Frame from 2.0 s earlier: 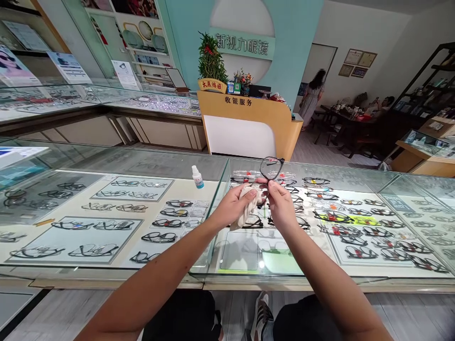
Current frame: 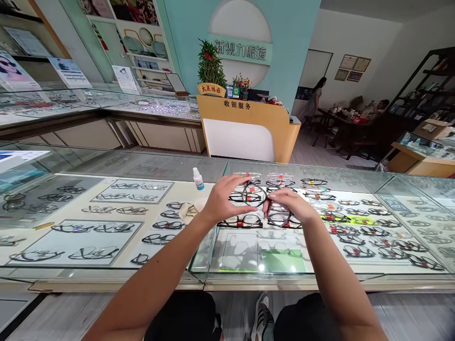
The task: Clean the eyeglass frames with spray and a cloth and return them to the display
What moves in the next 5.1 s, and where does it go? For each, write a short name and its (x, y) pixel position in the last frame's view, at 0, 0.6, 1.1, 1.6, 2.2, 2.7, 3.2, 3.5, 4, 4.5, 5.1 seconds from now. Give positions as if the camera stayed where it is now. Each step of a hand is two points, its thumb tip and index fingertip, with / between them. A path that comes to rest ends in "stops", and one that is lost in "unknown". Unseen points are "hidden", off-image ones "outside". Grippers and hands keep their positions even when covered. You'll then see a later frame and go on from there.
grey translucent eyeglasses: (267, 203) (263, 124) (264, 132) (266, 132) (266, 135) (265, 137) (266, 136) (265, 127) (264, 127) (264, 130) (265, 132)
left hand: (258, 211)/(252, 180) (250, 137)/(222, 105) (256, 144)/(230, 118) (257, 147)/(232, 118) (262, 152)/(234, 120) (263, 153)/(234, 121) (261, 152)/(233, 120) (253, 146)/(230, 110) (251, 145)/(230, 108) (255, 148)/(231, 108) (256, 149)/(236, 110)
right hand: (268, 195)/(264, 210) (282, 149)/(307, 107) (284, 149)/(298, 122) (287, 150)/(299, 119) (286, 153)/(295, 126) (286, 154)/(293, 128) (286, 152)/(294, 125) (284, 144)/(302, 109) (284, 142)/(300, 110) (282, 146)/(295, 114) (280, 148)/(291, 116)

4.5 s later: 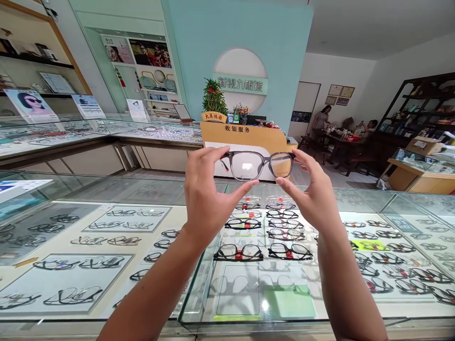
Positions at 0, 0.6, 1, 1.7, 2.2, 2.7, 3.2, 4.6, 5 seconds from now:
grey translucent eyeglasses: (262, 165) (263, 167) (263, 165) (260, 164) (266, 166) (265, 167) (266, 169) (269, 185) (272, 168)
left hand: (254, 181)/(231, 149) (255, 183)/(236, 151) (254, 180)/(234, 148) (252, 175)/(231, 145) (255, 178)/(235, 147) (257, 178)/(235, 146) (256, 179)/(239, 148) (261, 195)/(257, 160) (258, 181)/(258, 185)
right hand: (280, 179)/(290, 148) (278, 180)/(287, 150) (280, 178)/(290, 149) (277, 178)/(288, 152) (303, 164)/(299, 153) (302, 165)/(291, 157) (305, 168)/(294, 155) (274, 186)/(268, 190) (279, 173)/(275, 176)

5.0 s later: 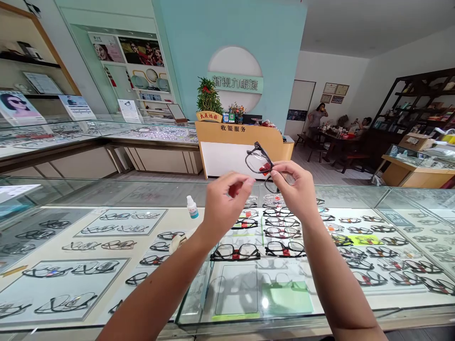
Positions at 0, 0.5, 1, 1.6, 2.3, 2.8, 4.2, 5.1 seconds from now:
grey translucent eyeglasses: (266, 167) (254, 167) (248, 178) (239, 232) stops
black eyeglasses with red tag: (243, 223) (243, 223) (243, 223) (243, 223) (248, 218) (245, 216) (252, 175) (250, 174)
left hand: (252, 180)/(252, 185) (255, 177)/(253, 178) (245, 181)/(244, 182) (240, 235)/(239, 232) (239, 225)/(241, 223) (240, 221)/(241, 220) (254, 180)/(248, 180) (249, 176)/(246, 178)
right hand: (273, 172)/(269, 175) (256, 178)/(252, 174) (260, 178)/(261, 191) (268, 174)/(288, 200) (263, 178)/(290, 202) (270, 176)/(280, 183) (259, 184)/(272, 179) (281, 175)/(283, 173)

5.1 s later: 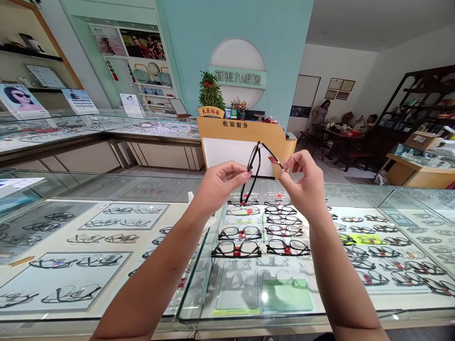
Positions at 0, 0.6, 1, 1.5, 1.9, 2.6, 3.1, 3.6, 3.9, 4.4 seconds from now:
black eyeglasses with red tag: (254, 171) (252, 171) (251, 171) (250, 168) (241, 160) (257, 167) (261, 165) (259, 175) (266, 192) (256, 204)
small spray bottle with blue label: (191, 198) (191, 198) (191, 198) (191, 198) (191, 198) (191, 198) (191, 198) (193, 204) (192, 194) (216, 213)
left hand: (252, 174)/(248, 175) (251, 173)/(246, 177) (251, 173)/(246, 176) (247, 168)/(245, 171) (238, 160)/(235, 163) (257, 174)/(253, 174) (211, 164)/(210, 162) (206, 206)/(199, 201) (205, 193)/(204, 190) (209, 192)/(223, 218)
right hand: (285, 172)/(288, 171) (288, 167)/(286, 167) (262, 179)/(254, 173) (261, 178)/(261, 173) (264, 180)/(268, 178) (248, 189)/(249, 176) (256, 183)/(251, 171) (257, 183)/(250, 180) (265, 198)/(257, 195) (255, 210)/(247, 211)

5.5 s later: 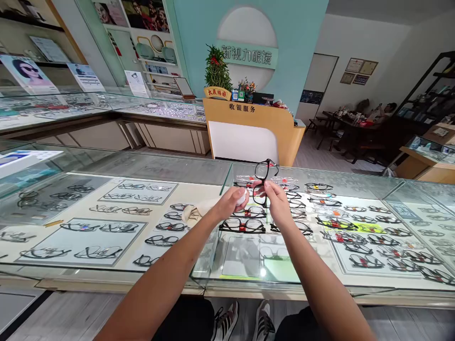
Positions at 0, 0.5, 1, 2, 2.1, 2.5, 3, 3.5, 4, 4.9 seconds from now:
black eyeglasses with red tag: (262, 182) (264, 181) (265, 182) (265, 182) (265, 182) (265, 182) (263, 182) (250, 188) stops
beige cleaning cloth: (198, 211) (198, 211) (198, 211) (198, 211) (198, 211) (211, 203) (233, 194) (237, 194) (237, 200) (245, 198)
small spray bottle with blue label: (242, 198) (208, 174) (201, 179) (203, 179) stops
left hand: (246, 189)/(242, 208) (216, 170)/(213, 172) (209, 181)/(204, 177) (210, 175)/(199, 169) (224, 187)/(216, 184) (218, 196)/(215, 195) (234, 173)/(236, 177) (240, 177)/(245, 182) (246, 186)/(246, 188) (250, 187)/(247, 186)
right hand: (266, 182)/(253, 186) (268, 181)/(254, 184) (269, 182)/(256, 185) (267, 182)/(255, 186) (267, 182)/(255, 186) (268, 182)/(256, 185) (267, 182)/(254, 189) (253, 191)/(244, 202) (251, 192)/(242, 203) (247, 196)/(245, 210)

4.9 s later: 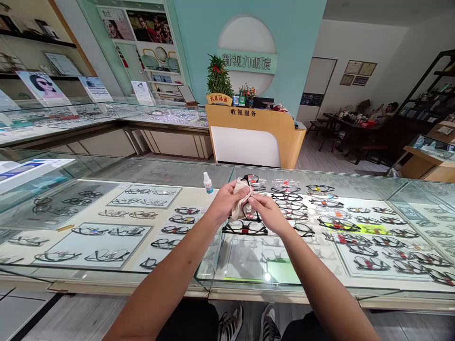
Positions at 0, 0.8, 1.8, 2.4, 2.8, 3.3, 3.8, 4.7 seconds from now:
black eyeglasses with red tag: (247, 191) (248, 191) (268, 183) (258, 185) (257, 186) (259, 185) stops
beige cleaning cloth: (240, 196) (238, 196) (246, 202) (249, 210) stops
left hand: (251, 189)/(248, 189) (247, 183)/(247, 190) (249, 184)/(254, 191) (259, 191)/(262, 201) (264, 197)/(261, 201) (266, 207)/(263, 199) (259, 191)/(260, 198) (258, 190)/(260, 191)
right hand: (249, 198)/(247, 212) (248, 198)/(240, 208) (271, 182)/(259, 187) (261, 188)/(265, 207) (258, 188)/(260, 207) (261, 186)/(260, 201) (260, 188)/(250, 192) (262, 187)/(255, 197)

